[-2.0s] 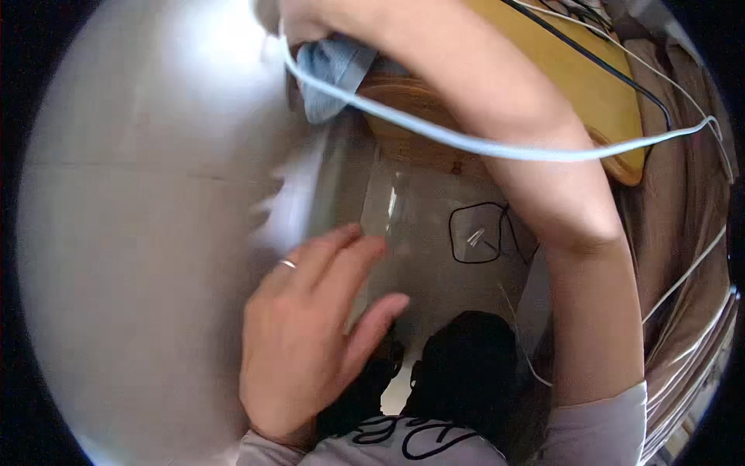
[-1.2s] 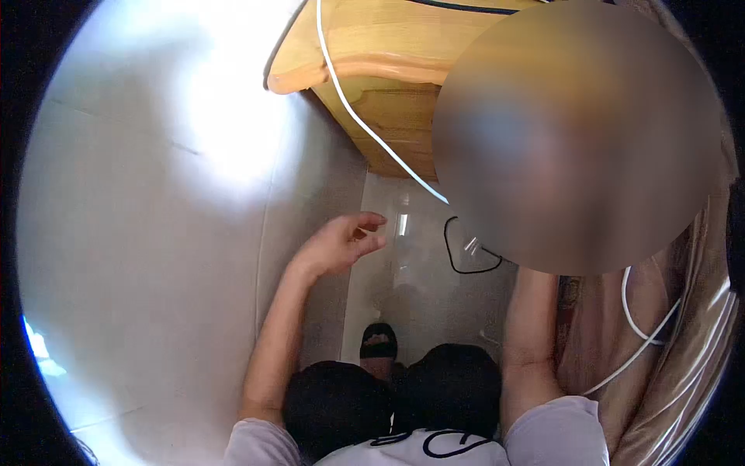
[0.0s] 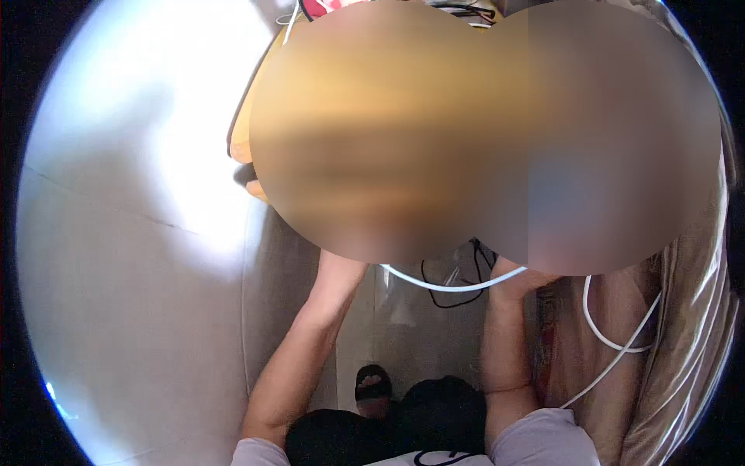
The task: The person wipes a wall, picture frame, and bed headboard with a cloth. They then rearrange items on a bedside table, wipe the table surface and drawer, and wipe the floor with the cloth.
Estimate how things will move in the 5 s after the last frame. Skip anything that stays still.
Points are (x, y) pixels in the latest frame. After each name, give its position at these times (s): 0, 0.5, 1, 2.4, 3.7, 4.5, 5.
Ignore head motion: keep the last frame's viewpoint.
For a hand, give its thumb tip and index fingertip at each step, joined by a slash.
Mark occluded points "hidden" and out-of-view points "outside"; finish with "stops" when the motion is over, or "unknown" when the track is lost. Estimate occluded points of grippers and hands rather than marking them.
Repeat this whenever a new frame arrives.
blue cloth: (343, 198) (313, 217) (338, 219) (484, 134) (427, 148) (432, 244) (591, 144)
wooden drawer with lock: (376, 180) (391, 192) (394, 192) (381, 187) (455, 161) stops
bluish white charging cable: (442, 287) (442, 287) (442, 287) (442, 287) (442, 287) (521, 157) (570, 50)
left hand: (381, 205)/(390, 218) (369, 212)/(383, 213) (372, 222)/(380, 222) (311, 222)/(253, 198) (277, 233)/(247, 197) outside (532, 38)/(524, 21)
right hand: (540, 193)/(567, 168) (344, 248)/(326, 198) (376, 245)/(357, 191) (493, 164)/(492, 93) (474, 130)/(467, 100) (470, 247)/(452, 215) (626, 124)/(620, 99)

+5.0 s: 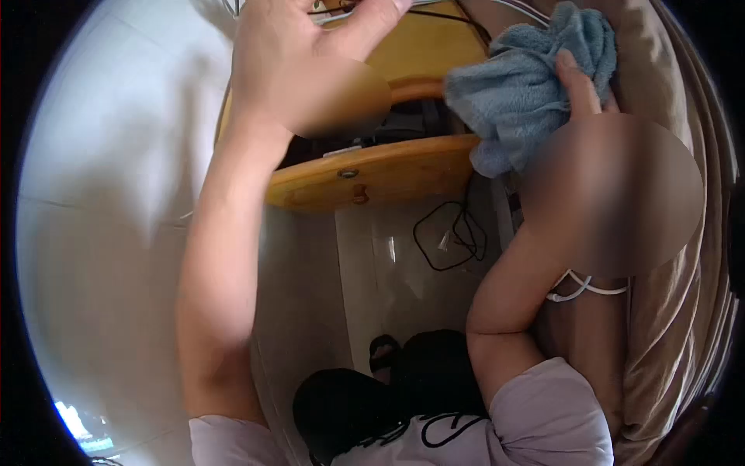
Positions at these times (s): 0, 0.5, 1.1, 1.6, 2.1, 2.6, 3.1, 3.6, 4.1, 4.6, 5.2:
blue cloth: (530, 91) (501, 112) (518, 109) (367, 189) (491, 187) (501, 178) (355, 200) (443, 219) (441, 274) (510, 229) (523, 225)
wooden drawer without lock: hidden hidden (426, 177) (426, 177) (426, 177) (414, 192) (423, 200) (413, 200) (424, 175) (449, 185) (449, 185)
bluish white charging cable: (512, 9) (368, 133) stops
left hand: (423, 9)/outside (363, 181)/(345, 136) (388, 95)/(388, 56) (324, 190)/(317, 189) (401, 190)/(401, 190) (427, 204)/(429, 209) (429, 218)/(434, 217) (426, 219)/(423, 208) (421, 196)/(413, 198) (453, 262)/(458, 247) (471, 296)/(476, 289)
right hand: (557, 63)/(556, 44) (575, 115)/(526, 67) (501, 121)/(551, 96) (370, 211)/(347, 192) (494, 190)/(503, 164) (500, 186)/(522, 163) (341, 234)/(329, 215) (455, 234)/(456, 211) (449, 273)/(450, 267) (522, 215)/(515, 210) (547, 218)/(541, 206)

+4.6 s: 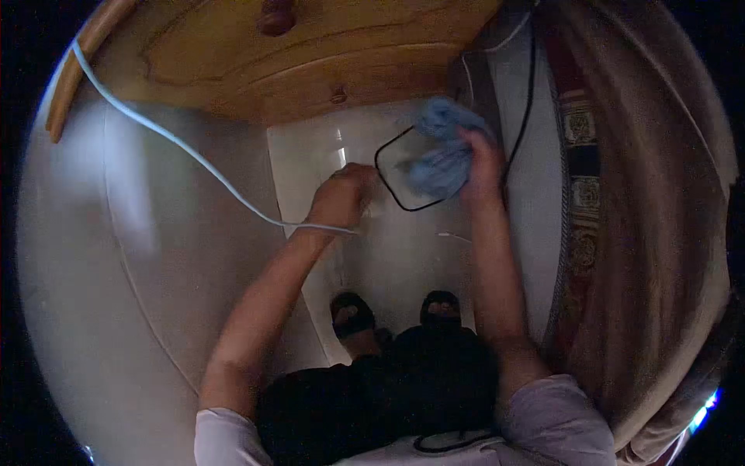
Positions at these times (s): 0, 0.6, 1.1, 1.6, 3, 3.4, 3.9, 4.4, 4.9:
blue cloth: (442, 149) (455, 148) (388, 174) (321, 200) (277, 186) (263, 175) (261, 177) (261, 180) (311, 220)
bluish white charging cable: (186, 146) (186, 146) (186, 146) (186, 146) (186, 146) (186, 146) (186, 146) (186, 146) (158, 42)
white charging cable: (495, 47) (495, 47) (495, 47) (495, 47) (495, 47) (495, 47) (495, 47) (476, 55) (480, 55)
black cable: (402, 175) (402, 175) (402, 175) (402, 175) (402, 175) (442, 184) (399, 230) (343, 237) (345, 406)
left hand: (369, 188)/(376, 170) (394, 229)/(402, 220) (340, 156)/(347, 156) (322, 188)/(320, 177) (266, 177)/(244, 160) (244, 169)/(222, 153) (242, 171)/(220, 155) (254, 170)/(236, 153) (301, 186)/(288, 158)
right hand: (458, 133)/(450, 126) (490, 142)/(484, 124) (413, 128)/(389, 131) (439, 224)/(455, 213) (431, 180)/(450, 163) (438, 167)/(458, 150) (402, 202)/(412, 194) (367, 178)/(366, 148) (307, 173)/(310, 146)

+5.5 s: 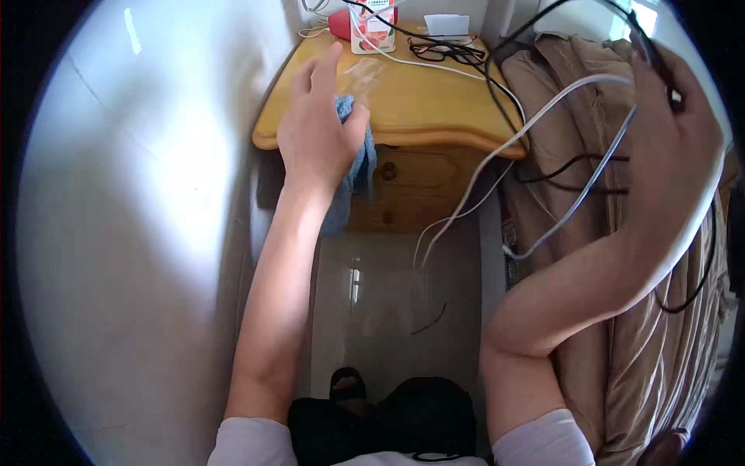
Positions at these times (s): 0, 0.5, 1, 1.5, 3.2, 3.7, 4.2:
bluish white charging cable: (588, 186) (519, 64) (457, 104) (517, 107) hidden hidden (413, 37)
white charging cable: (495, 151) (498, 187) (446, 137) (445, 144) hidden hidden (442, 72)
black cable: (594, 163) (608, 38) (534, 59) (512, 64) hidden hidden (437, 15)
clear plastic wrapper: (363, 79) (363, 79) (347, 80) (330, 72) hidden hidden (326, 99)
left hand: (359, 84)/(348, 57) (355, 84)/(353, 71) (324, 78)/(325, 71) (321, 71)/(331, 68) unknown

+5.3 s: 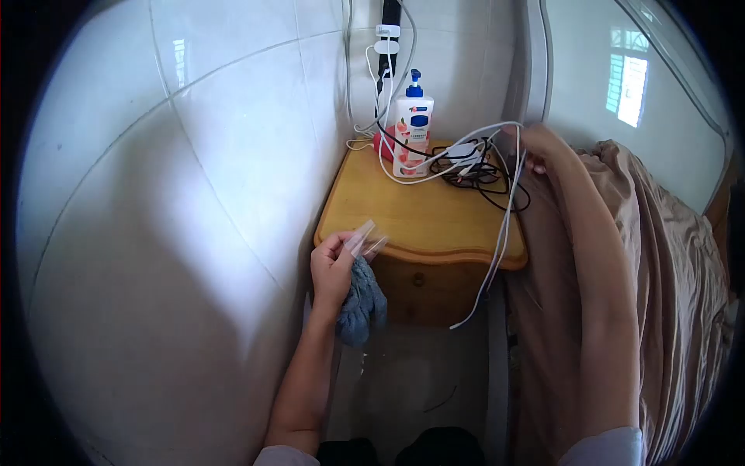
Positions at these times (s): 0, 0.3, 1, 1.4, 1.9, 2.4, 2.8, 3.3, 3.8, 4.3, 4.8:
bluish white charging cable: (512, 186) (479, 102) (535, 197) stops
white charging cable: (508, 210) (512, 164) (468, 196) stops
thin green stem: (442, 401) (442, 401) (442, 401) (442, 401) (430, 402) (472, 398) (455, 392) (422, 353) (437, 279) (434, 233) (405, 211)
tiny metal ring: hidden hidden hidden hidden hidden hidden hidden (424, 353) (434, 282) (433, 225) (433, 218)
right hand: (499, 133)/(515, 150) (504, 50)/(501, 53) (523, 132)/(517, 128) (438, 375)/(443, 374) (434, 397)/(438, 397) (466, 402)/(470, 398) (459, 393)/(460, 395) (428, 349)/(423, 339) (439, 281)/(434, 266) (442, 222)/(443, 208) (461, 222)/(473, 205)

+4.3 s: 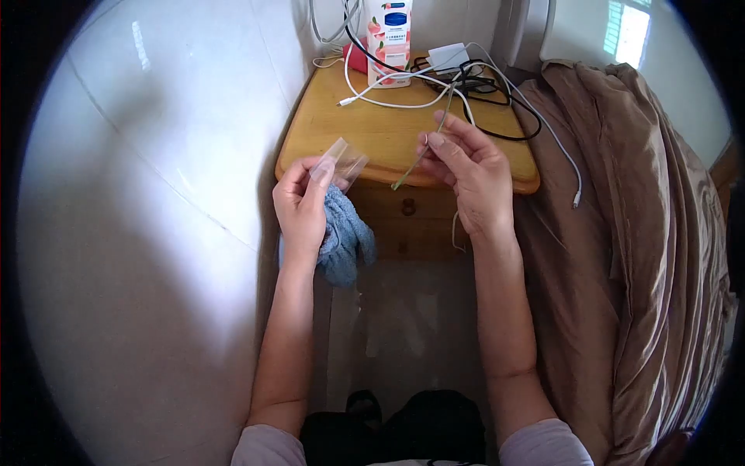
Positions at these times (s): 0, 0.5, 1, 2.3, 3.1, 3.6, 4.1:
blue cloth: (343, 239) (348, 236) (345, 235) (379, 268) (423, 241) (436, 202) (445, 202)
clear plastic wrapper: (341, 163) (345, 162) (341, 163) (396, 189) (318, 155) (351, 147) (354, 79)
thin green stem: (428, 144) (392, 116) stops
left hand: (327, 163)/(334, 161) (332, 163)/(337, 163) (325, 162)/(332, 161) (383, 184)/(395, 193) (315, 155)/(330, 153) (329, 140)/(331, 134) (345, 85)/(347, 81)
right hand: (437, 133)/(435, 117) (460, 133)/(474, 112) (425, 146)/(430, 123) (404, 217)/(404, 201) (416, 211)/(445, 167) (412, 156)/(412, 142) (459, 149)/(456, 139)

